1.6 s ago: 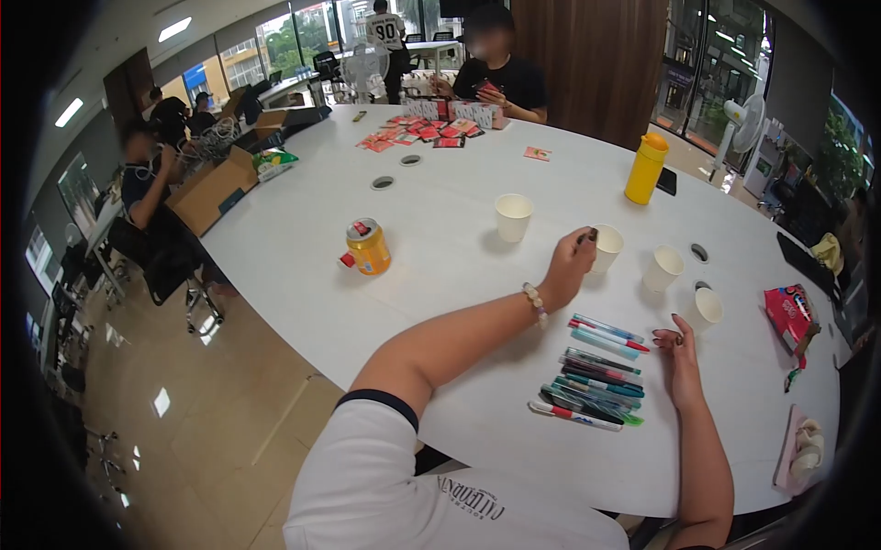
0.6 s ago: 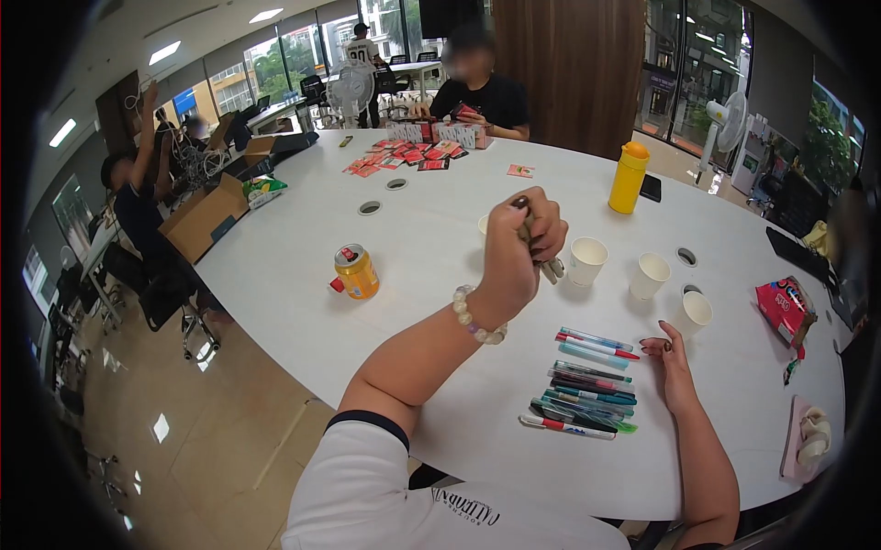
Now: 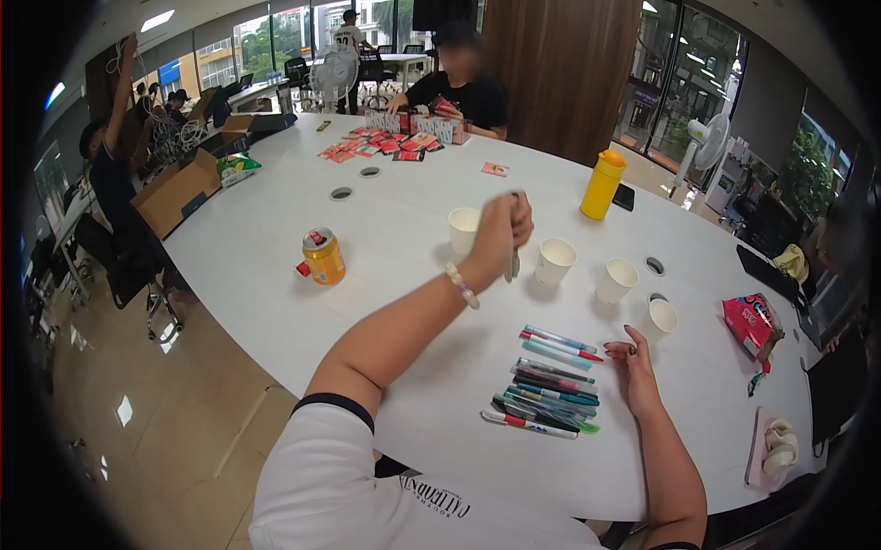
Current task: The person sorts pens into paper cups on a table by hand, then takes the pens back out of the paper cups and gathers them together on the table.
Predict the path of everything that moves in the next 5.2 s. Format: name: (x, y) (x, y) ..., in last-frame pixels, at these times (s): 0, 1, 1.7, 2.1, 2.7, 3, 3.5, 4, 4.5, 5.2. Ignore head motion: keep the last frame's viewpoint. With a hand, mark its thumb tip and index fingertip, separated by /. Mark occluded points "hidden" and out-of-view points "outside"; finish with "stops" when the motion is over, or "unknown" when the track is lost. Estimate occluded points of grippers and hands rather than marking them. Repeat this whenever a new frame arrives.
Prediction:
bunch of black pens: (513, 238) hidden (537, 360) (527, 353) (530, 358) (536, 367) (548, 375) (553, 365) (562, 339) (558, 384)
left hand: (514, 196)/(512, 221) (591, 310)/(576, 311) (557, 403)/(558, 391) (559, 389)/(553, 381) (559, 392)/(563, 387) (575, 366)/(589, 374) (572, 391)/(576, 389) (568, 384)/(572, 380) (590, 328)/(607, 322) (563, 395)/(569, 383)
right hand: (633, 346)/(624, 326) (626, 349)/(623, 328) (616, 356)/(621, 328) stops

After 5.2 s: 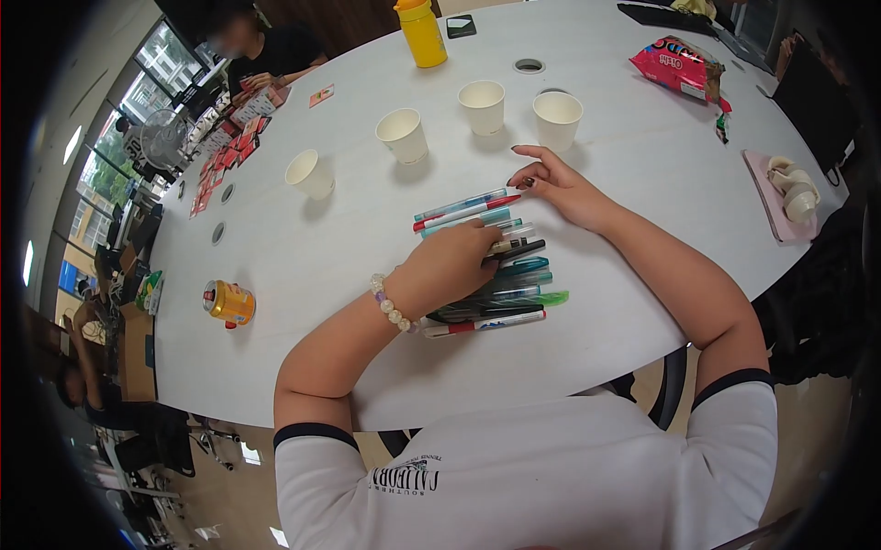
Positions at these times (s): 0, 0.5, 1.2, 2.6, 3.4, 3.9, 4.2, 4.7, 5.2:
bunch of black pens: (485, 254) (481, 300) (341, 91) (411, 108) stops
bunch of red and white pens: (467, 213) (467, 213) (467, 213) (482, 206) (490, 220) (510, 227) (507, 353) (211, 136) (305, 140)
left hand: (493, 265)/(493, 247) (493, 325)/(498, 306) (354, 73)/(353, 80) (463, 220)/(464, 207) (477, 231)/(473, 226) (492, 254)/(478, 238) (487, 368)/(485, 346) (227, 108)/(241, 112) (325, 154)/(290, 145)
right hand: (529, 184)/(515, 153) (530, 184)/(513, 152) (528, 180)/(513, 153) (528, 177)/(514, 152) (531, 173)/(515, 150) (537, 164)/(518, 146) unknown

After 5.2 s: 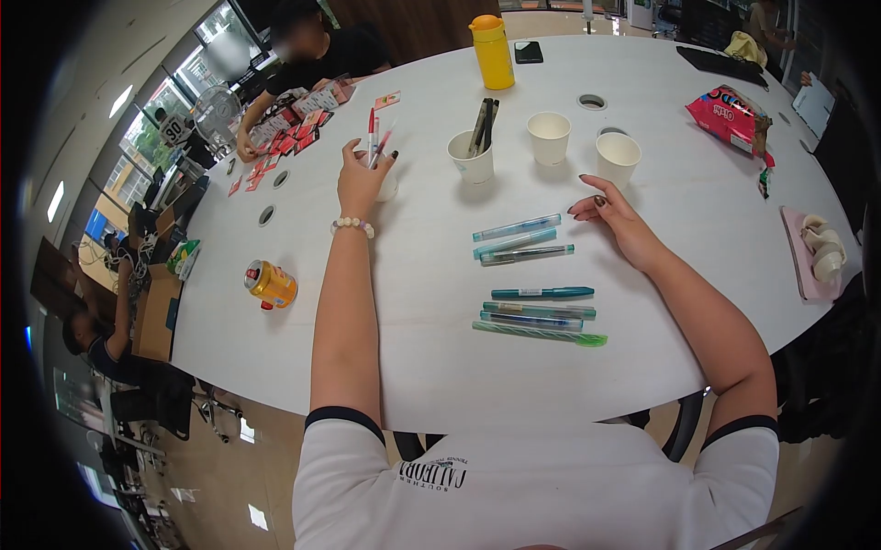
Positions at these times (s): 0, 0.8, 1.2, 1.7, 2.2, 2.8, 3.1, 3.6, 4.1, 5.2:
bunch of blue pens: (516, 228) (516, 228) (516, 228) (516, 228) (516, 228) (534, 236) (525, 247) (523, 262) (521, 255) (524, 231)
left hand: (391, 158)/(357, 144) (380, 159)/(369, 152) (368, 159)/(335, 144) (347, 157)/(307, 171) (517, 201)/(531, 174) (519, 256)/(525, 232) (509, 259)/(515, 241) (511, 267)/(512, 256) (507, 244)/(511, 250) (517, 250)/(511, 242)

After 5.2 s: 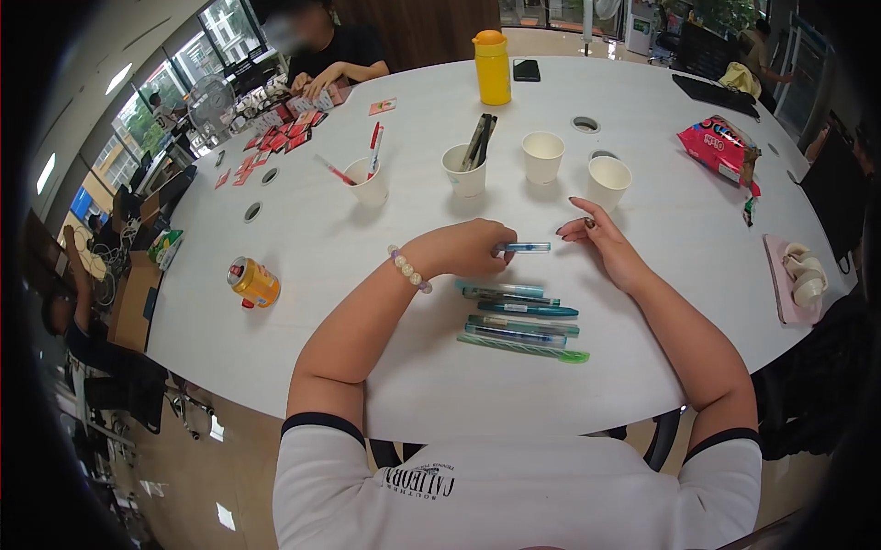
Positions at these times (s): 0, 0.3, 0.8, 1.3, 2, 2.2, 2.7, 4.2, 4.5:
bunch of blue pens: (512, 247) (515, 275) (537, 312) (529, 248) (534, 254) (542, 291) (538, 292) (556, 135) (554, 137)
left hand: (505, 265)/(499, 257) (498, 297)/(496, 284) (514, 328)/(516, 311) (513, 251)/(516, 239) (524, 277)/(531, 248) (539, 306)/(539, 284) (534, 306)/(531, 291) (575, 157)/(542, 129) (571, 171)/(535, 117)

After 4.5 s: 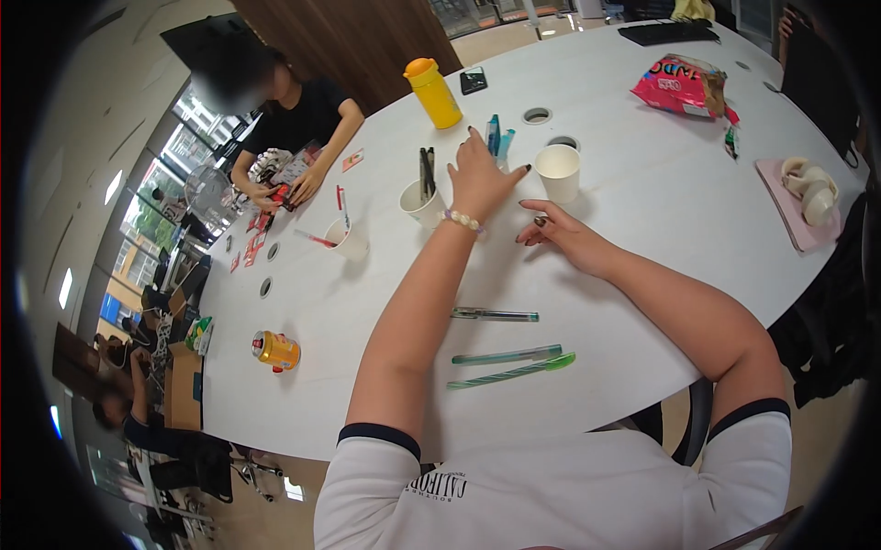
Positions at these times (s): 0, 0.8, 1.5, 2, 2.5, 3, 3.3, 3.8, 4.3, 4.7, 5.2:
bunch of green pens: (507, 353) (525, 355) (551, 125) (568, 144) stops
left hand: (520, 173)/(470, 133) (505, 373)/(511, 353) (568, 145)/(558, 134) (580, 177)/(534, 133) (576, 178)/(553, 138) (668, 312)/(703, 302) (667, 323)/(709, 321) (676, 348)/(714, 307) (691, 415)/(726, 364) (695, 396)/(714, 369) (682, 370)/(696, 334)
right hand: (539, 220)/(520, 208) (540, 222)/(521, 205) (565, 193)/(592, 132) (572, 195)/(583, 142) (583, 187)/(594, 144) (635, 148)/(629, 133) (597, 185)/(587, 173) (593, 172)/(589, 178) (651, 118)/(643, 119) (665, 115)/(650, 116) (669, 121)/(654, 117)

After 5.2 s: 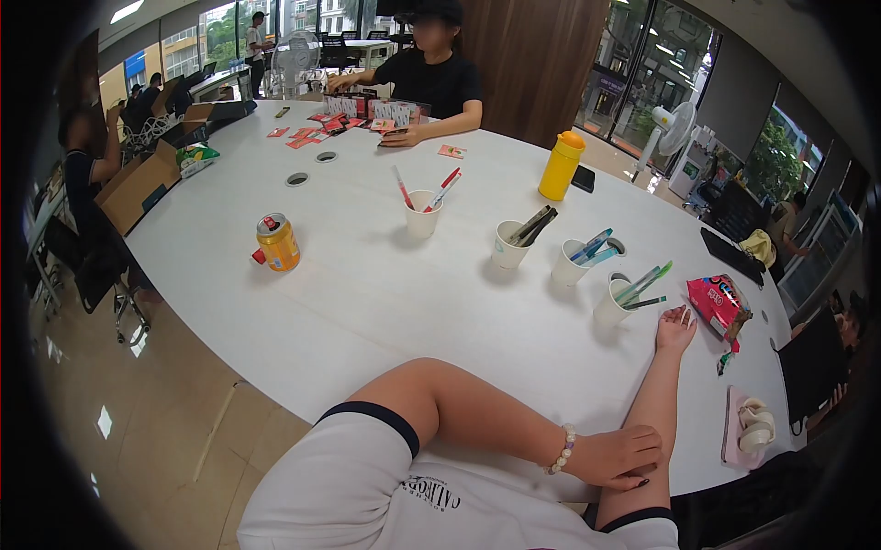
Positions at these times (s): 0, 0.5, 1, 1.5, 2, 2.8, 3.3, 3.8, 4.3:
left hand: (633, 484)/(655, 464) (639, 481)/(657, 461) (649, 437)/(671, 421) (653, 464)/(666, 462) (673, 400)/(673, 402) (672, 486)/(667, 469) (659, 492)/(655, 489) (665, 427)/(670, 423) (659, 461)/(667, 453)

